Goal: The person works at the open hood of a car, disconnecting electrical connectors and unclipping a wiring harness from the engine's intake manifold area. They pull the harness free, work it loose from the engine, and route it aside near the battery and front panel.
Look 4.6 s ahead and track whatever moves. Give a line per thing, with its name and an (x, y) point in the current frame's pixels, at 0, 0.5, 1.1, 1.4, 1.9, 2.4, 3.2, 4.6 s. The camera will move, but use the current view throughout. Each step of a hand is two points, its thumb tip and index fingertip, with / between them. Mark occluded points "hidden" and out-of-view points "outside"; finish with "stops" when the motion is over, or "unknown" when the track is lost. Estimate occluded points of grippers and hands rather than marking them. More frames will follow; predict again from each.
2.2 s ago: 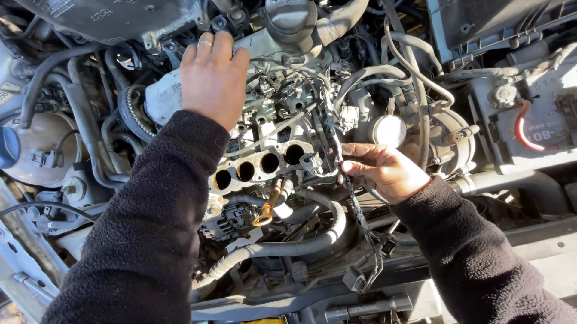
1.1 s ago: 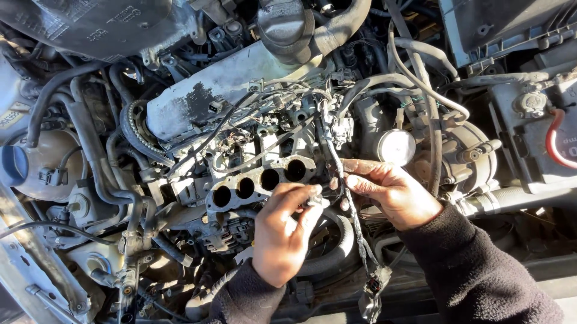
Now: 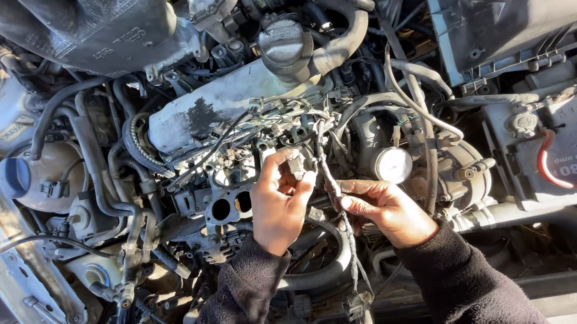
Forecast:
engine wiring harness with connectors: (328, 176) (330, 177) (337, 178) (339, 178) (347, 180) (348, 186) (355, 182) (365, 170)
left hand: (313, 175)/(296, 151) (309, 179)/(291, 163) (330, 175)/(312, 145) (321, 182)/(301, 141) (341, 293)/(335, 263) outside/(407, 286) (316, 250)/(298, 226) (347, 305)/(344, 295)
right hand: (344, 201)/(332, 188) (347, 202)/(334, 194) (349, 197)/(336, 182) (351, 197)/(338, 180) (352, 203)/(339, 197) (350, 207)/(332, 198) (352, 203)/(333, 195) (376, 201)/(366, 193)

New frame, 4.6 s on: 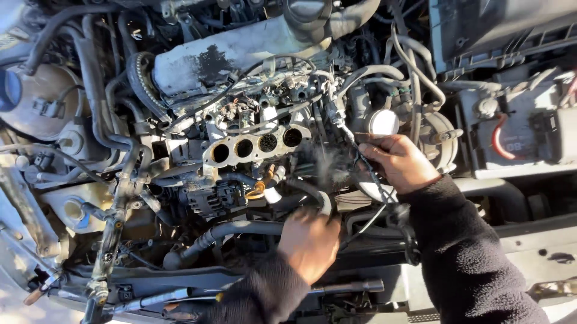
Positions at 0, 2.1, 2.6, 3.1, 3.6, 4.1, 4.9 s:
engine wiring harness with connectors: (350, 137) (320, 137) (320, 137) (320, 137) (320, 137) (320, 137) (322, 154)

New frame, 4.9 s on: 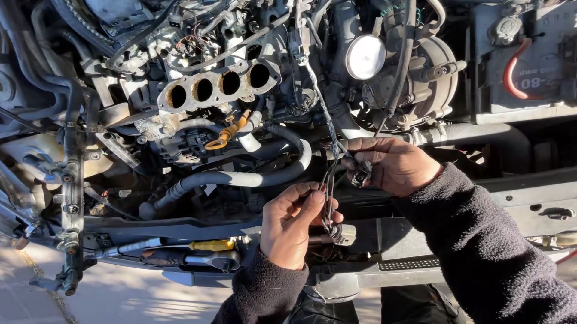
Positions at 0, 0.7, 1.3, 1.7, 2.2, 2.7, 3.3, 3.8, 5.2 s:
left hand: (320, 196)/(325, 192) (307, 192)/(316, 191) (310, 195)/(318, 195) (334, 199)/(337, 195) (336, 201)/(338, 200) (331, 199)/(340, 197) (338, 200)/(342, 195) (360, 202)/(359, 194) (311, 138)/(303, 124)
right hand: (363, 158)/(348, 146) (358, 165)/(341, 156) (356, 167)/(340, 158) (358, 166)/(342, 159) (356, 167)/(339, 153) (355, 167)/(339, 159) (354, 171)/(343, 152) (362, 165)/(344, 149) (366, 154)/(354, 154)

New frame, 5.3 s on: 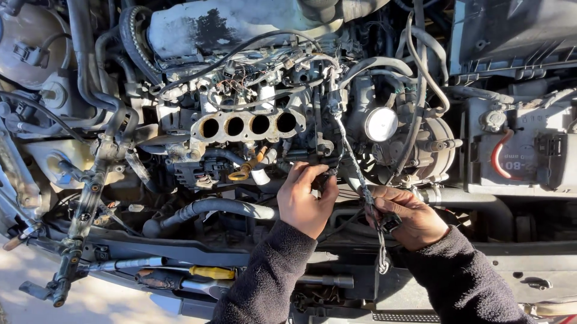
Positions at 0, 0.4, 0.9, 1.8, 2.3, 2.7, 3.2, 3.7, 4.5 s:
engine wiring harness with connectors: (346, 144) (348, 144) (349, 140) (346, 141) (347, 138) (344, 132) (344, 137) (347, 136) (341, 132)
left hand: (331, 180)/(327, 169) (328, 178)/(325, 169) (333, 175)/(327, 170) (337, 174)/(337, 175) (346, 180)/(341, 175) (341, 182)/(334, 172) (341, 182)/(336, 175) (341, 183)/(332, 167) (338, 56)/(335, 40)
right hand: (380, 201)/(368, 199) (382, 202)/(372, 197) (386, 199)/(375, 193) (380, 198)/(370, 190) (383, 197)/(373, 192) (390, 203)/(379, 194) (381, 208)/(372, 209) (379, 211)/(376, 222) (372, 211)/(364, 213)

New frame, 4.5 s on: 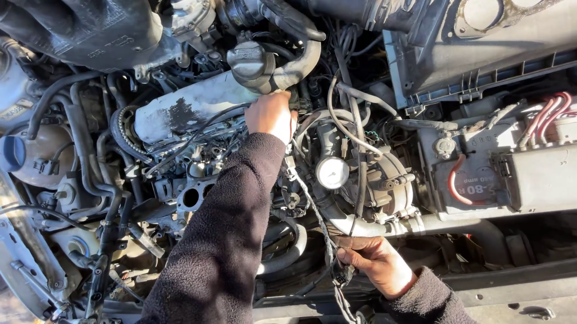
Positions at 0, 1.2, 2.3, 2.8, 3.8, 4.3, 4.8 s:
engine wiring harness with connectors: (301, 183) (290, 176) (283, 177) (278, 167) (283, 167) stops
left hand: (289, 115)/(284, 102) (276, 115)/(275, 109) (281, 133)/(285, 122) (265, 116)/(280, 96) (264, 125)/(265, 119) (254, 121)/(254, 116) (249, 117)/(256, 105)
right hand: (341, 255)/(335, 257) (334, 256)/(329, 250) (282, 102)/(292, 103) (277, 129)/(285, 111) (281, 136)/(287, 114) (286, 128)/(295, 114) (292, 127)/(295, 110)

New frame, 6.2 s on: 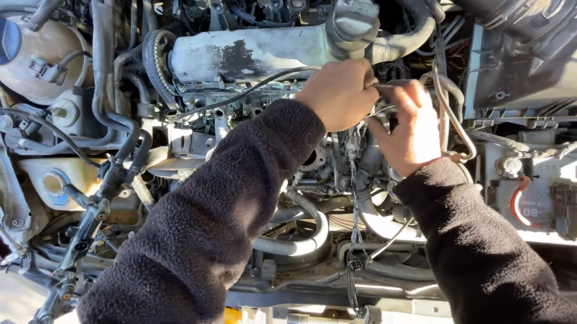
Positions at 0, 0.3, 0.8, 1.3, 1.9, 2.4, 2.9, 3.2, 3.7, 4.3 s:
engine wiring harness with connectors: (352, 153) (355, 156) (354, 146) (354, 144) (356, 144) (376, 147) (388, 162) (380, 158) (377, 159) (380, 154)
left hand: (369, 93)/(364, 91) (371, 95)/(372, 85) (275, 118)/(272, 96) (301, 127)/(293, 99) (285, 101)/(276, 93) (342, 184)/(333, 172) (440, 260)/(417, 268) (427, 266)/(409, 272) (355, 222)/(351, 204) (339, 156)/(339, 159)
right hand: (370, 122)/(380, 92) (370, 101)/(375, 91) (369, 109)/(366, 89) (367, 103)/(368, 83) (373, 99)/(380, 87) (389, 123)/(394, 108) (397, 147)/(388, 128) (401, 159)/(388, 135) (406, 156)/(391, 137) (409, 140)/(399, 140)

